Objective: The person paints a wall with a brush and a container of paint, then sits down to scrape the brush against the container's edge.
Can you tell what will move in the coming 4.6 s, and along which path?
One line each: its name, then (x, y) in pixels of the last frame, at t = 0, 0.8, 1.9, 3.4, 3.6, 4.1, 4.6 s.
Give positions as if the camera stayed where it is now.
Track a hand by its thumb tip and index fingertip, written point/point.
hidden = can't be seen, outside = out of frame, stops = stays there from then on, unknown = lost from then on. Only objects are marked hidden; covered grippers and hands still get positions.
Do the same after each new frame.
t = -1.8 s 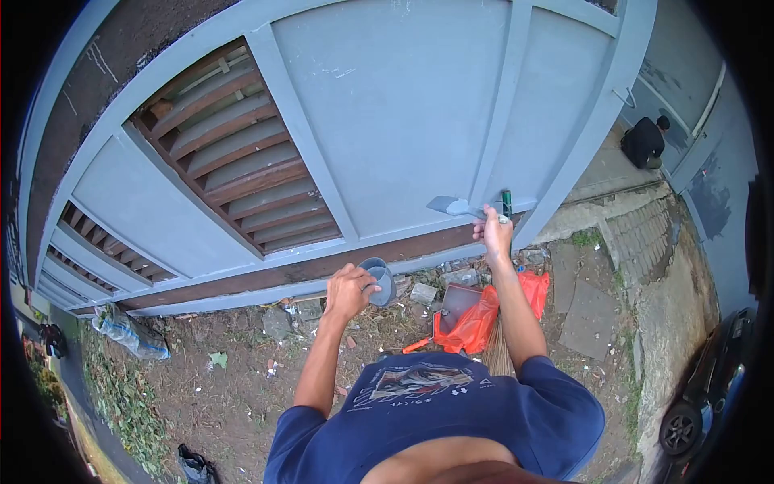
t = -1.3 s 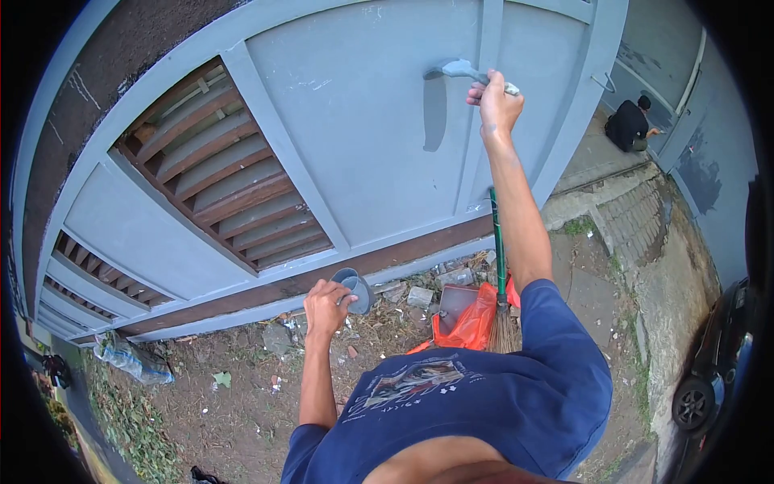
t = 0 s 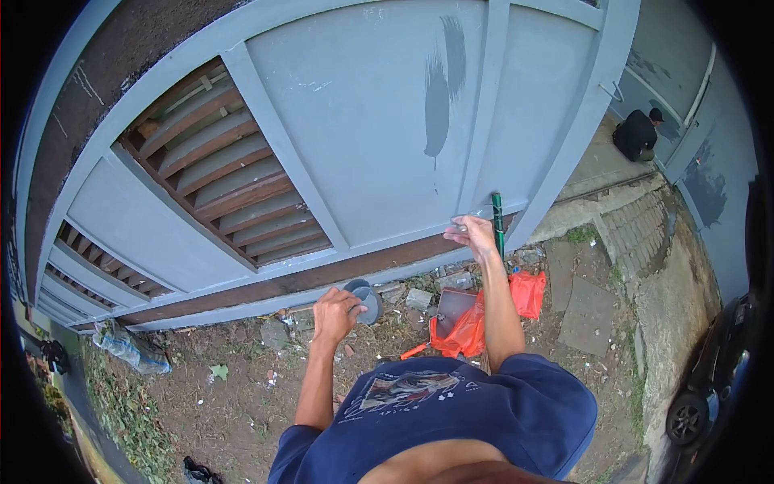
paintbrush: (464, 229) (361, 51) (359, 56) (281, 52) (276, 84) (275, 58) (288, 57)
small gray paint container: (362, 301) (327, 312) (372, 293) (333, 280) (333, 280) (324, 283) (320, 287)
left hand: (362, 308)/(358, 303) (330, 320)/(325, 314) (373, 301)/(366, 297) (336, 289)/(332, 284) (336, 291)/(332, 286) (328, 294)/(324, 288) (325, 296)/(321, 291)
right hand: (460, 219)/(454, 217) (366, 102)/(375, 76) (384, 89)/(388, 78) (311, 81)/(312, 61) (304, 106)/(299, 89) (301, 91)/(302, 73) (310, 87)/(314, 73)

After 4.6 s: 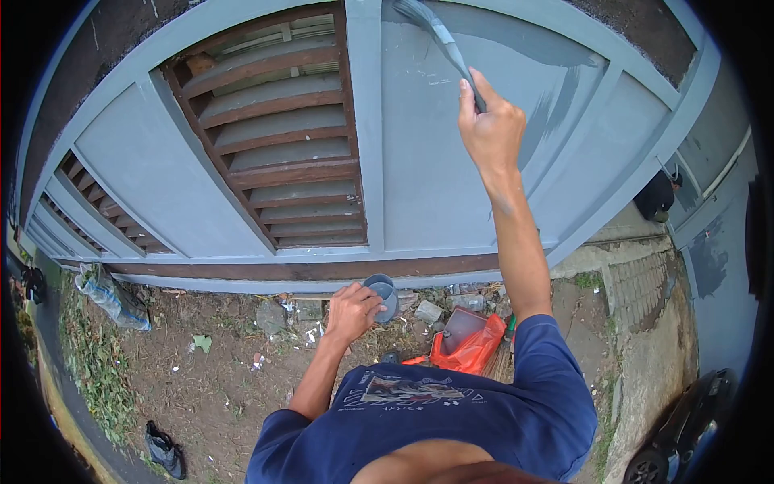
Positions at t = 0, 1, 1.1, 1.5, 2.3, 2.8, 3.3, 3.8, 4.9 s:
paintbrush: (446, 40) (548, 82) (594, 89) (559, 87) (530, 85) (563, 99) (426, 70) (587, 103) (492, 78)
small gray paint container: (380, 298) (411, 293) (420, 292) (449, 288) (453, 292) (426, 286) (411, 283) (403, 281) (414, 291)
left hand: (383, 308)/(380, 303) (410, 304)/(408, 298) (417, 301)/(415, 294) (447, 301)/(445, 294) (452, 304)/(450, 299) (427, 300)/(424, 294) (411, 296)/(409, 290) (403, 293)/(399, 287) (415, 303)/(412, 298)
right hand: (463, 85)/(469, 71) (553, 121)/(556, 112) (594, 123)/(596, 117) (557, 127)/(561, 119) (533, 128)/(538, 120) (566, 130)/(569, 126) (443, 120)/(450, 103) (585, 133)/(590, 131) (496, 124)/(501, 113)

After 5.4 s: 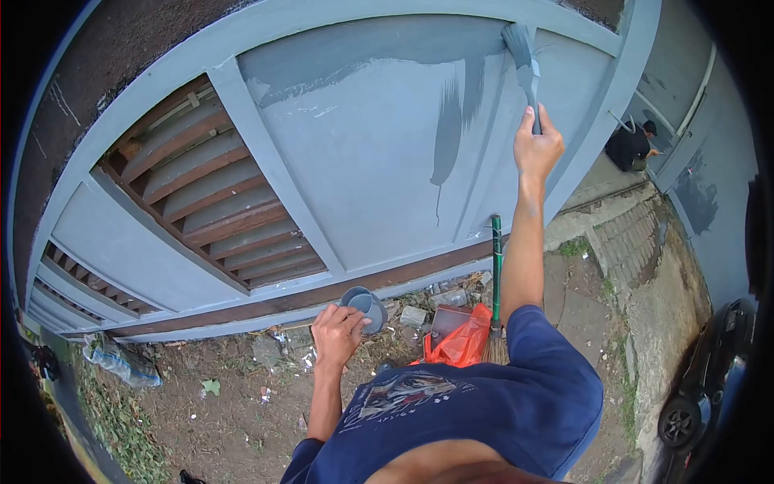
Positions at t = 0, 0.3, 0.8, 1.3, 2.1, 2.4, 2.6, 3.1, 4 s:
paintbrush: (530, 75) (454, 75) (526, 68) (497, 117) (507, 103) (484, 175) (470, 214) (457, 249) (472, 217)
small gray paint container: (363, 311) (375, 310) (376, 312) (382, 318) (372, 323) (376, 327) (380, 333) (379, 333) (381, 326)
left hand: (366, 322)/(362, 317) (376, 321)/(372, 316) (379, 324)/(375, 319) (384, 328)/(379, 324) (374, 335)/(369, 331) (377, 338)/(373, 335) (380, 344)/(377, 340) (379, 348)/(378, 342) (379, 340)/(377, 335)
right hand: (524, 108)/(530, 101) (459, 120)/(463, 110) (528, 107)/(535, 99) (494, 156)/(499, 150) (504, 138)/(505, 130) (480, 202)/(481, 201) (465, 235)/(470, 234) (454, 260)/(459, 262) (471, 234)/(478, 228)

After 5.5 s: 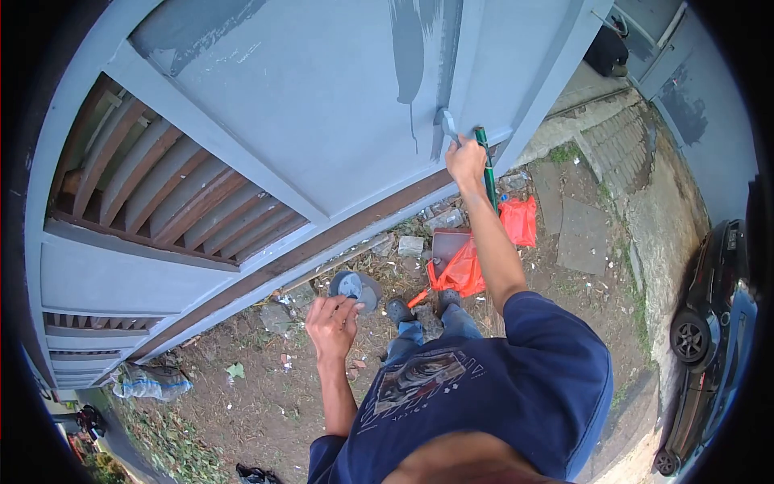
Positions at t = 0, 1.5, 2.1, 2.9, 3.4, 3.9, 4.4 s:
paintbrush: (450, 127) outside (435, 117) (355, 172) (205, 57) (281, 148) (327, 193)
small gray paint container: (356, 292) (363, 290) (367, 283) (333, 299) (293, 315) (300, 315) (318, 312)
left hand: (360, 305)/(353, 302) (366, 303)/(360, 300) (369, 298)/(365, 293) (339, 312)/(331, 308) (303, 325)/(295, 324) (310, 325)/(302, 323) (329, 325)/(322, 323)
right hand: (452, 145)/(457, 139) (471, 36)/(478, 21) (440, 148)/(446, 136) (380, 195)/(383, 180) (235, 79)/(239, 59) (310, 153)/(310, 140) (346, 201)/(345, 191)

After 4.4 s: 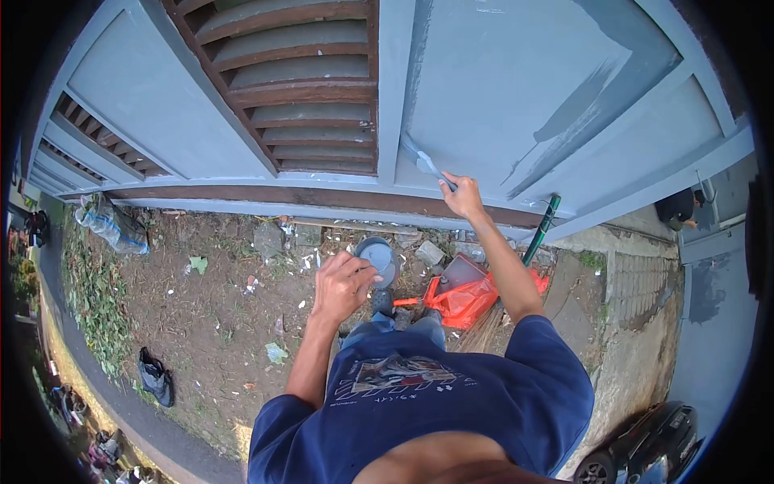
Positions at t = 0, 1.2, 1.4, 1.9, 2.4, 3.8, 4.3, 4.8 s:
paintbrush: (427, 163) (429, 143) (449, 98) outside (442, 94) (453, 190) (517, 205) (513, 205)
small gray paint container: (375, 261) (371, 258) (374, 256) (377, 262) (388, 264) (366, 273) (383, 271) (393, 265)
left hand: (376, 279)/(373, 274) (370, 277)/(369, 269) (374, 275)/(372, 268) (378, 278)/(375, 271) (387, 281)/(384, 275) (363, 292)/(362, 283) (380, 290)/(378, 282) (386, 284)/(387, 276)
right hand: (441, 181)/(442, 173) (446, 159)/(448, 151) (471, 124)/(472, 115) (522, 21)/(522, 9) (453, 136)/(456, 121) (467, 207)/(467, 207) (519, 218)/(519, 219) (515, 219)/(516, 219)

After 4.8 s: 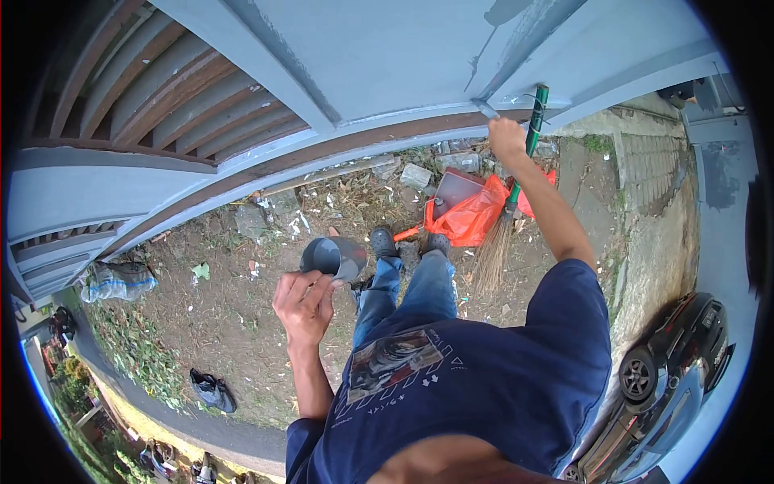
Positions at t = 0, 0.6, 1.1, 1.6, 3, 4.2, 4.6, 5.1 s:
paintbrush: (489, 111) (375, 130) (417, 116) (495, 126) (374, 129) (397, 117) (494, 109) (428, 117)
small gray paint container: (333, 259) (320, 271) (318, 271) (336, 266) (337, 265) (308, 266) (371, 239) (391, 245)
left hand: (333, 283)/(327, 277) (323, 293)/(317, 288) (319, 295)/(313, 288) (338, 290)/(331, 284) (340, 287)/(332, 283) (314, 289)/(309, 282) (372, 264)/(368, 258) (394, 267)/(390, 261)
right hand: (495, 128)/(497, 128) (388, 149)/(389, 150) (431, 134)/(433, 134) (492, 137)/(493, 137) (396, 137)/(392, 131) (410, 127)/(411, 123) (497, 123)/(499, 126) (435, 134)/(437, 136)

